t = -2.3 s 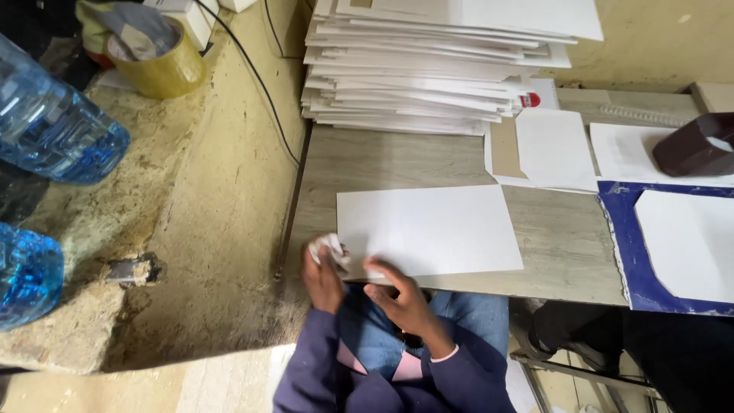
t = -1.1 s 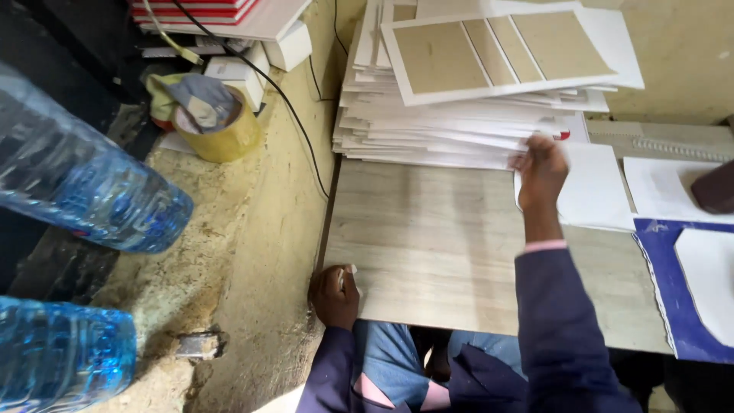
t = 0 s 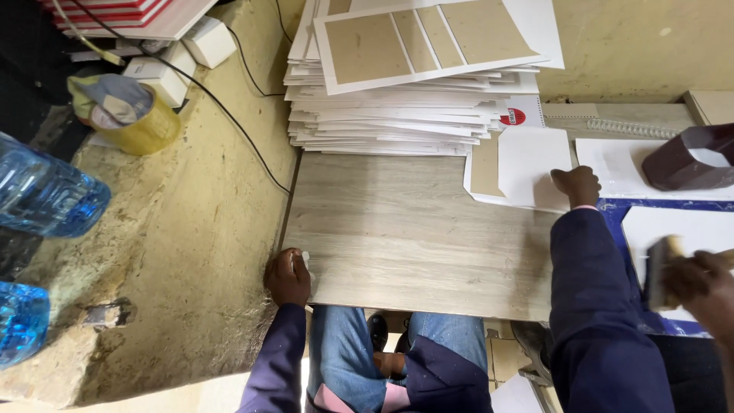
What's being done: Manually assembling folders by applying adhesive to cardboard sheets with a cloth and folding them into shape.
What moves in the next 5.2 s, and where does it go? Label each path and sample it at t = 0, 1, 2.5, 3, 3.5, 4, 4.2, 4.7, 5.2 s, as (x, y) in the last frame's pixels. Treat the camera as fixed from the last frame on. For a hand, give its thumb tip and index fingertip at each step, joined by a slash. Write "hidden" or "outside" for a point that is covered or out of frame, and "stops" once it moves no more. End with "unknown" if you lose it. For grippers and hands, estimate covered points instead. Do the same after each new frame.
white-bordered cardboard folder cover: (520, 168) (447, 267) (377, 293) (392, 283) (386, 289) (393, 290) (390, 290) (388, 295) (397, 275)
crumpled white cloth: (302, 258) (356, 218) (375, 170) stops
left hand: (297, 251)/(298, 250) (371, 235)/(345, 207) (348, 305)/(349, 279) (324, 295)/(324, 273) (318, 256)/(307, 238) (413, 224)/(412, 223) (423, 233)/(421, 231) (379, 247)/(374, 224) (345, 230)/(340, 224)
right hand: (555, 175)/(583, 175) (499, 287)/(500, 279) (456, 278)/(413, 284) (497, 270)/(447, 271) (487, 235)/(477, 237) (476, 242)/(472, 239) (463, 239)/(462, 236) (469, 258)/(464, 247) (475, 239)/(469, 229)

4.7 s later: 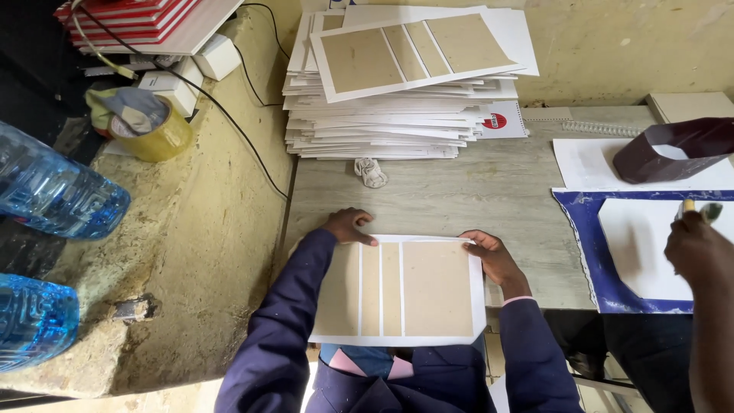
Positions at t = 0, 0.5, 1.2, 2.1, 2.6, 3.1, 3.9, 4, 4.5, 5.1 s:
white-bordered cardboard folder cover: (388, 289) (394, 270) stops
crumpled white cloth: (370, 172) (370, 172) (370, 172) (370, 172) (370, 172) (370, 172) (347, 198) (373, 210) (426, 207) (360, 210)
left hand: (376, 244)/(370, 224) (343, 229)/(337, 224) (380, 233)/(374, 223) (376, 244)/(381, 234) (355, 238)/(353, 224) (350, 236)/(351, 228) (349, 233)/(348, 230) (347, 234)/(347, 232) (349, 233)/(347, 229) (349, 240)/(347, 238)
right hand: (462, 248)/(457, 238) (466, 232)/(460, 223) (388, 248)/(396, 222) (394, 243)/(399, 224) (395, 243)/(406, 233) (405, 243)/(430, 226) (360, 213)/(354, 206) (382, 228)/(379, 225) (431, 224)/(426, 219) (360, 225)/(356, 224)

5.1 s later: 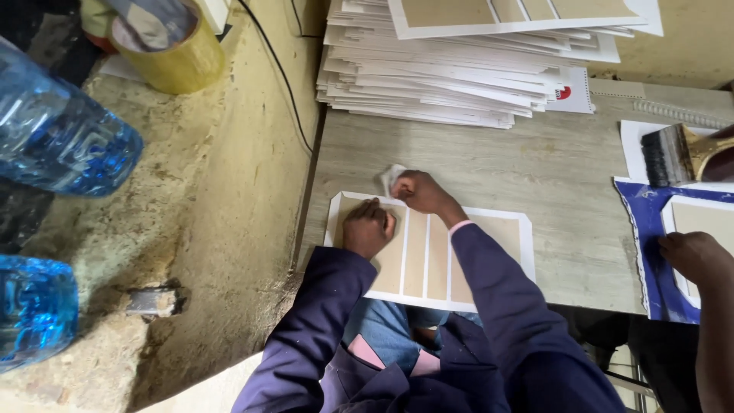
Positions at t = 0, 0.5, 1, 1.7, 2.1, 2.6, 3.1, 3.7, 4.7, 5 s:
white-bordered cardboard folder cover: (428, 254) (427, 261) (437, 309) (522, 272) (436, 235) (426, 237) (430, 246) (433, 247) (422, 246) (426, 244)
crumpled white cloth: (393, 179) (397, 135) (397, 135) (397, 135) (397, 135) (397, 135) (397, 135) (397, 135) (397, 135) (392, 128)
left hand: (385, 214)/(382, 211) (408, 307)/(407, 326) (368, 274)/(356, 268) (419, 289)/(408, 280) (370, 186)/(365, 182) (399, 195)/(398, 187) (423, 219)/(429, 193) (422, 220)/(428, 209) (383, 205)/(382, 197) (385, 204)/(384, 197)
right hand: (397, 197)/(392, 196) (389, 198)/(393, 161) (419, 258)/(417, 210) (609, 172)/(607, 155) (511, 195)/(515, 188) (428, 212)/(437, 191) (431, 216)/(436, 209) (450, 224)/(480, 205) (443, 207)/(457, 198) (404, 150)/(395, 131)

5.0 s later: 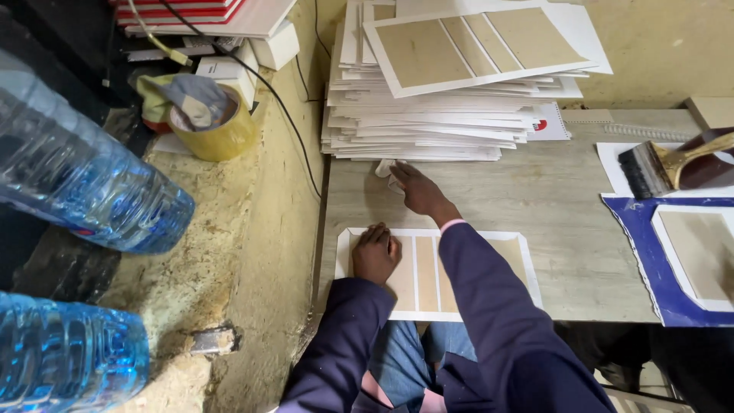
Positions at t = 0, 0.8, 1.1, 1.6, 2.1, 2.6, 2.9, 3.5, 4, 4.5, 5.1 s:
white-bordered cardboard folder cover: (434, 273) (433, 277) (432, 275) (436, 277) (436, 280) (440, 330) (454, 315) (462, 316) (464, 308) (467, 314) (455, 314)
crumpled white cloth: (388, 171) (425, 210) (430, 213) (389, 212) (362, 205) (450, 179) stops
left hand: (390, 240)/(388, 234) (387, 241)/(387, 236) (385, 242)/(385, 234) (389, 249)/(389, 239) (411, 284)/(394, 307) (372, 302)/(356, 290) (390, 242)/(389, 234) (408, 223)/(408, 217) (418, 212)/(417, 207) (414, 226)/(413, 218) (404, 224)/(404, 221)
right hand: (402, 189)/(392, 173) (434, 235)/(432, 234) (437, 237)/(437, 237) (401, 236)/(396, 233) (373, 224)/(370, 221) (477, 281)/(482, 288) (477, 224)/(469, 224) (503, 215)/(503, 215) (520, 210)/(515, 212) (517, 215)/(514, 220) (481, 222)/(479, 218)

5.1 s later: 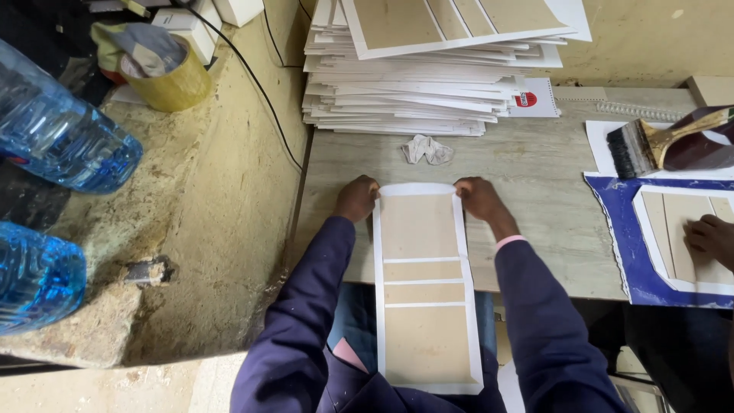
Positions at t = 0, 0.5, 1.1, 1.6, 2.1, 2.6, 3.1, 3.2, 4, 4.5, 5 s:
white-bordered cardboard folder cover: (424, 282) (424, 278) (426, 281) (425, 278) (427, 281) (430, 271) (437, 281) (427, 297) (421, 295) (426, 298) (432, 301)
crumpled white cloth: (427, 150) (427, 150) (427, 150) (383, 187) (437, 151) stops
left hand: (379, 193)/(379, 191) (390, 214)/(392, 203) (394, 210)/(397, 202) (396, 208)/(401, 204) (388, 210)/(395, 206) (361, 220)/(365, 212) (348, 211)/(366, 210) (348, 209)/(367, 207) (382, 209)/(386, 208) (382, 214)/(386, 213) (382, 228)/(388, 225)
right hand: (456, 194)/(454, 190) (403, 212)/(407, 192) (411, 214)/(441, 200) (394, 181)/(389, 177) (460, 173)/(477, 151) (379, 330)/(390, 323) (507, 201)/(499, 209) (481, 233)/(472, 229) (487, 220)/(482, 218) (490, 220)/(483, 222) (489, 223)/(482, 224)

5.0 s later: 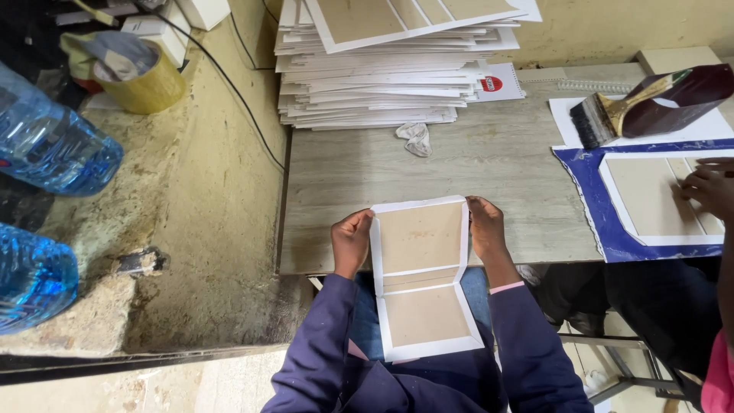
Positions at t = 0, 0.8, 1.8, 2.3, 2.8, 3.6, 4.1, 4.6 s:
white-bordered cardboard folder cover: (422, 279) (417, 272) (411, 272) (412, 271) (415, 267) (414, 269) (415, 272) (383, 216)
crumpled white cloth: (414, 139) (414, 139) (414, 139) (414, 139) (410, 128) (389, 178) (499, 179) (504, 186)
left hand: (367, 213)/(372, 210) (367, 202)/(369, 209) (383, 207)/(384, 195) (383, 208)/(386, 195) (383, 207)/(389, 201) (379, 208)/(386, 203) (373, 278)/(364, 275) (365, 242)/(340, 186)
right hand: (469, 200)/(462, 202) (467, 195)/(456, 193) (390, 216)/(391, 204) (391, 212)/(412, 200) (406, 157)/(400, 147) (401, 201)/(401, 199) (495, 202)/(500, 182) (496, 209)/(498, 193)

